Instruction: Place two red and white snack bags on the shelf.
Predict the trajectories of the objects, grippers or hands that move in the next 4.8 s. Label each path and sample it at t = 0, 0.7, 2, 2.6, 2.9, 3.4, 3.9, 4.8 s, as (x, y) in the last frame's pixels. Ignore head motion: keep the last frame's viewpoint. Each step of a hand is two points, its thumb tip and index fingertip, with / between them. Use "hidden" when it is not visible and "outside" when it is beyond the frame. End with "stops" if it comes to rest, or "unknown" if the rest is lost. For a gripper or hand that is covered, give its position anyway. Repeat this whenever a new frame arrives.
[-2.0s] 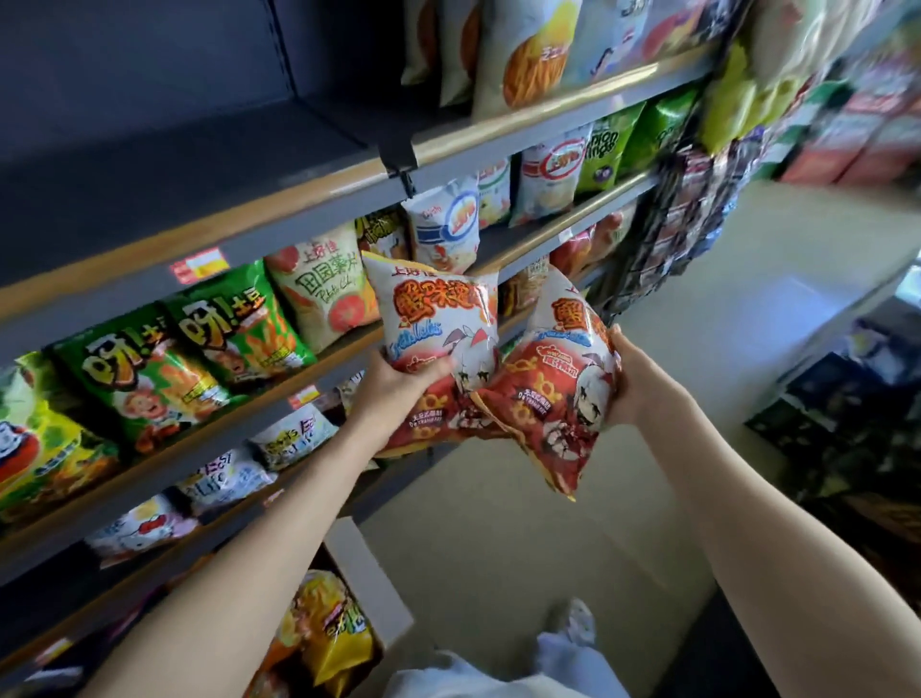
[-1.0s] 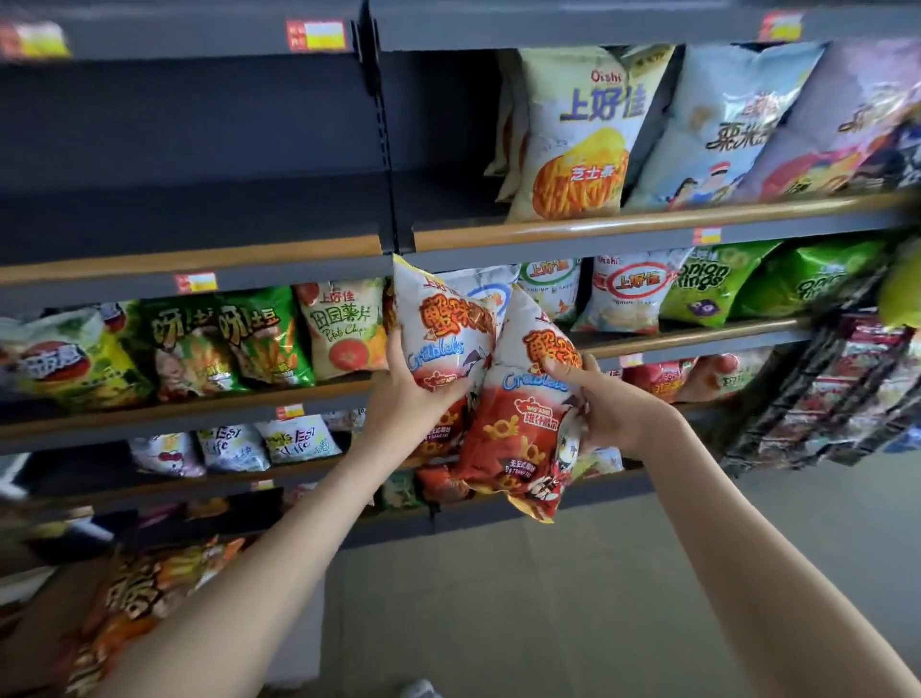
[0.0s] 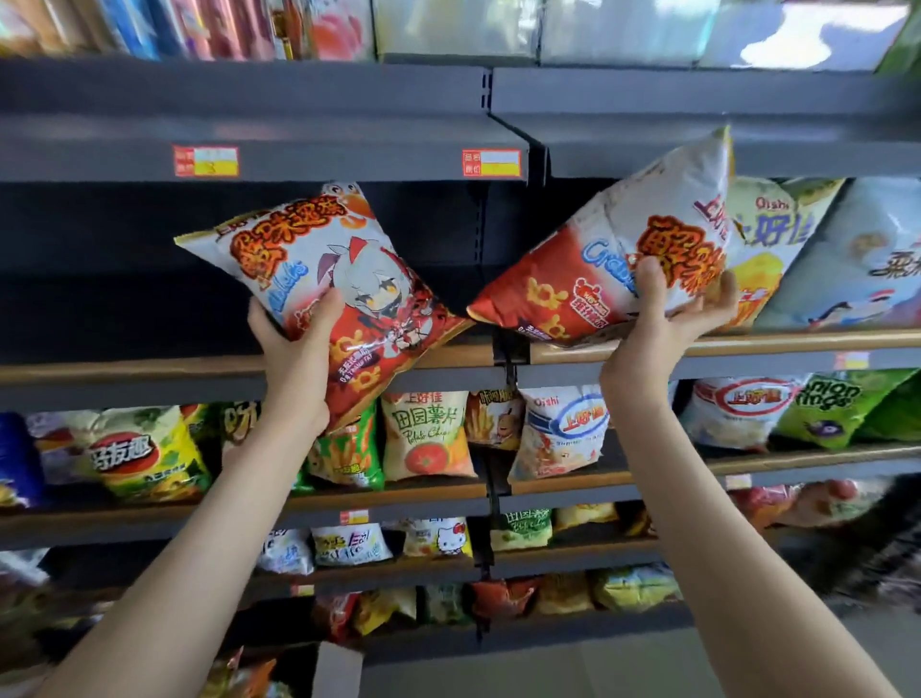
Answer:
red and white snack bag: (334, 295) (384, 277) (406, 254) (425, 252) (422, 256) (438, 245) (454, 253) (473, 267)
red and white snack bag: (626, 252) (580, 259) (508, 235) (537, 236) (536, 231) (548, 233) (548, 228) (566, 227)
left hand: (338, 293)/(276, 285) (425, 290)/(329, 247) (414, 258)/(356, 199) (431, 256)/(383, 195) (425, 256)/(371, 199) (442, 256)/(389, 193) (457, 265)/(406, 204) (450, 286)/(436, 218)
right hand: (643, 261)/(718, 273) (561, 265)/(656, 238) (482, 241)/(549, 177) (512, 271)/(564, 185) (516, 269)/(566, 185) (528, 259)/(583, 185) (525, 253)/(579, 183) (494, 269)/(489, 221)

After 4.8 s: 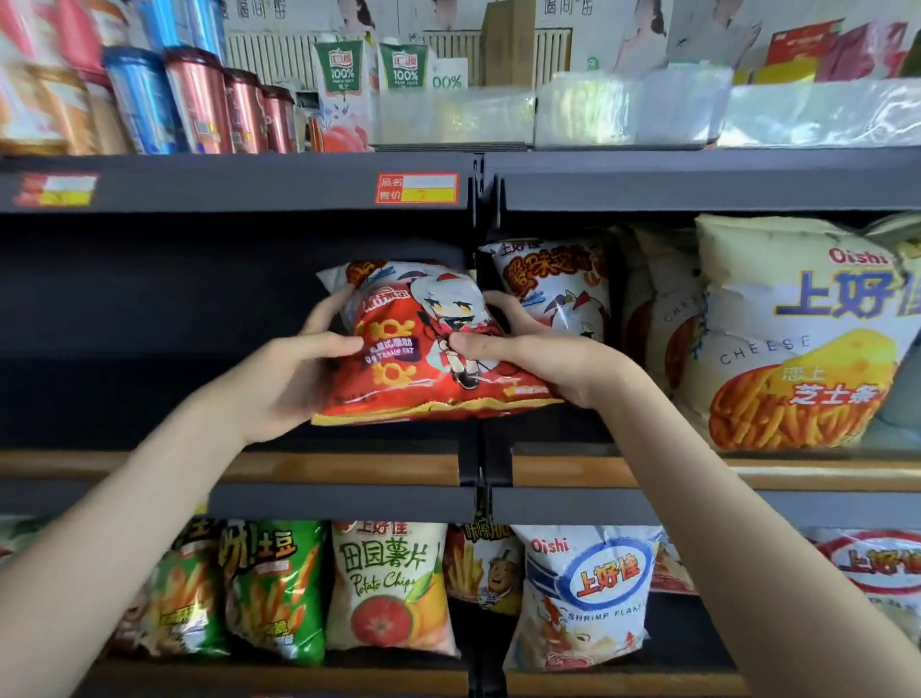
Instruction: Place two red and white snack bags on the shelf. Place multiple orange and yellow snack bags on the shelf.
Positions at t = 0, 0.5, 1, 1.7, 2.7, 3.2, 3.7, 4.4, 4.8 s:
red and white snack bag: (424, 343) (534, 328) (550, 323) (554, 327) hidden hidden hidden hidden hidden
left hand: (360, 356)/(382, 282) (518, 396)/(485, 282) (539, 383)/(492, 282) (530, 384)/(551, 284) outside unknown
right hand: (444, 342)/(464, 295) (565, 383)/(602, 287) (549, 389)/(630, 287) (545, 383)/(601, 273) outside outside outside outside outside

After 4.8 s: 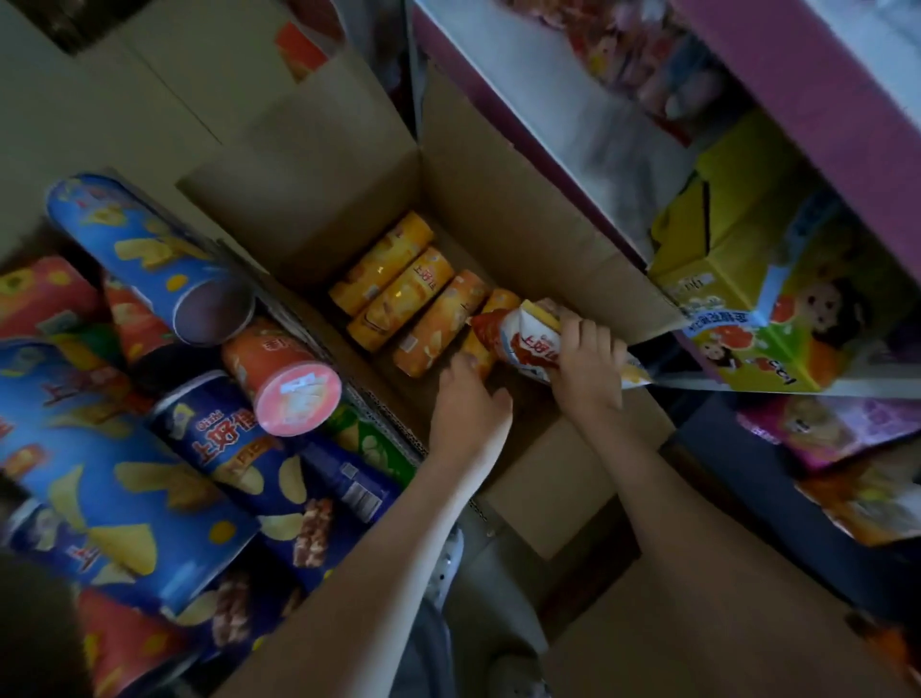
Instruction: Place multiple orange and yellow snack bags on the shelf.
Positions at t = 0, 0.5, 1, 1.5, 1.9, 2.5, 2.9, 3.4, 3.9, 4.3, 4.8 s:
red and white snack bag: (540, 341) (722, 489) hidden hidden hidden hidden hidden hidden hidden hidden hidden
left hand: (500, 387)/(479, 356) (691, 689)/(668, 467) unknown
right hand: (552, 385)/(572, 327) (768, 627)/(920, 496) unknown

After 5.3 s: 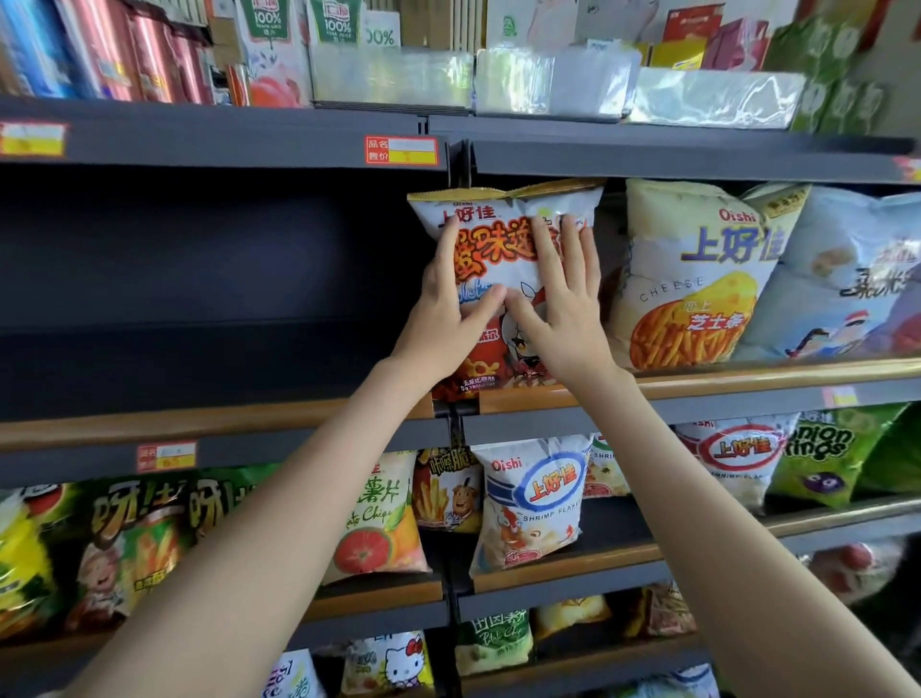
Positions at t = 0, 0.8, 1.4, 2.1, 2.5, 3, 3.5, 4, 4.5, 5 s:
red and white snack bag: (507, 288) (507, 287) (526, 286) hidden hidden hidden hidden hidden hidden (520, 287)
orange potato stick bag: outside outside outside outside outside outside outside outside outside (100, 578)
left hand: (502, 288)/(454, 215) (508, 335)/(443, 233) (520, 364)/(448, 261) outside unknown
right hand: (512, 285)/(541, 221) (502, 316)/(559, 228) (536, 322)/(573, 256) outside outside outside outside outside outside (58, 648)/(245, 439)

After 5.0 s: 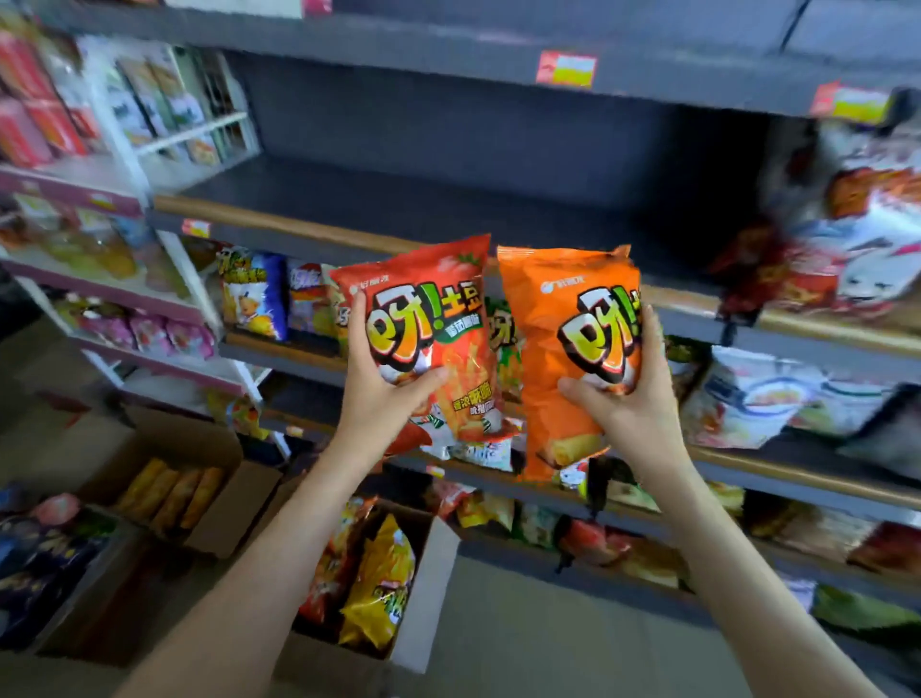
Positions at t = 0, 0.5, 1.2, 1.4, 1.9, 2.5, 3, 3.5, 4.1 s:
red potato stick bag: (429, 345) (488, 252) (466, 185) (495, 179) (512, 210) (520, 171) (528, 178) (606, 188) (641, 178)
orange potato stick bag: (573, 357) (644, 241) (599, 187) (609, 185) (593, 204) (644, 157) (639, 155) (668, 125) hidden
left hand: (446, 372)/(367, 291) (513, 270)/(422, 185) (494, 175)/(418, 109) (510, 161)/(457, 101) (530, 213)/(515, 154) (534, 194)/(518, 123) (533, 213)/(527, 133) (597, 220)/(608, 145) (623, 229)/(619, 127)
right hand: (556, 381)/(636, 306) (626, 258)/(709, 191) (577, 172)/(654, 137) (596, 181)/(677, 143) (586, 213)/(622, 154) (602, 199)/(669, 137) (603, 211)/(656, 131) (594, 230)/(649, 145) (632, 232)/(699, 143)

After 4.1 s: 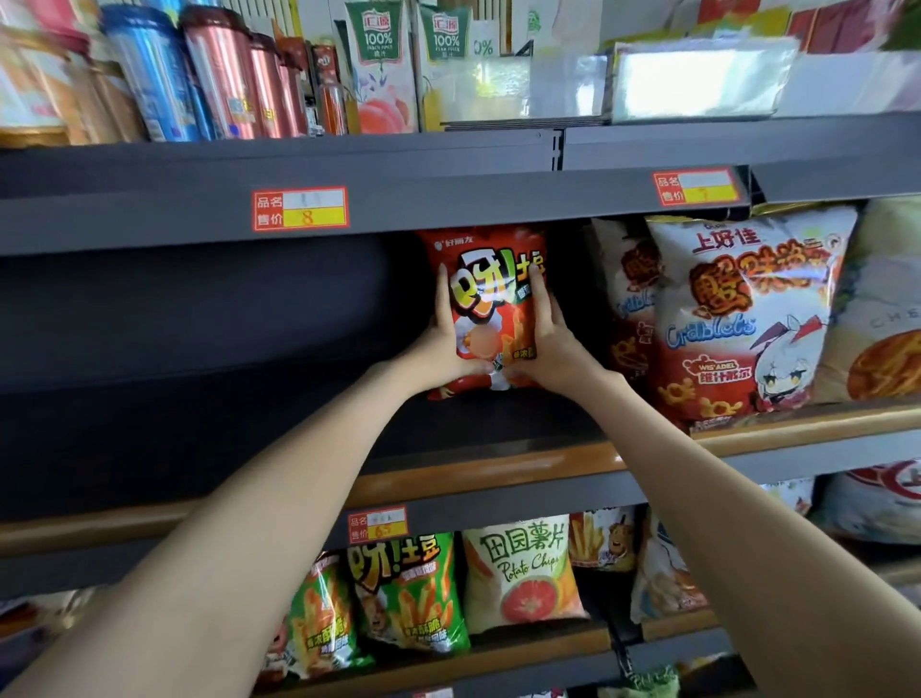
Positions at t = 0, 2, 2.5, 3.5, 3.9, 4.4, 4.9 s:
red potato stick bag: (489, 309) hidden hidden hidden hidden hidden (259, 349)
orange potato stick bag: hidden outside outside outside outside outside (39, 590)
left hand: (492, 370)/(443, 261) outside outside outside outside outside outside
right hand: (504, 370)/(536, 260) outside outside outside outside outside (2, 653)/(161, 465)

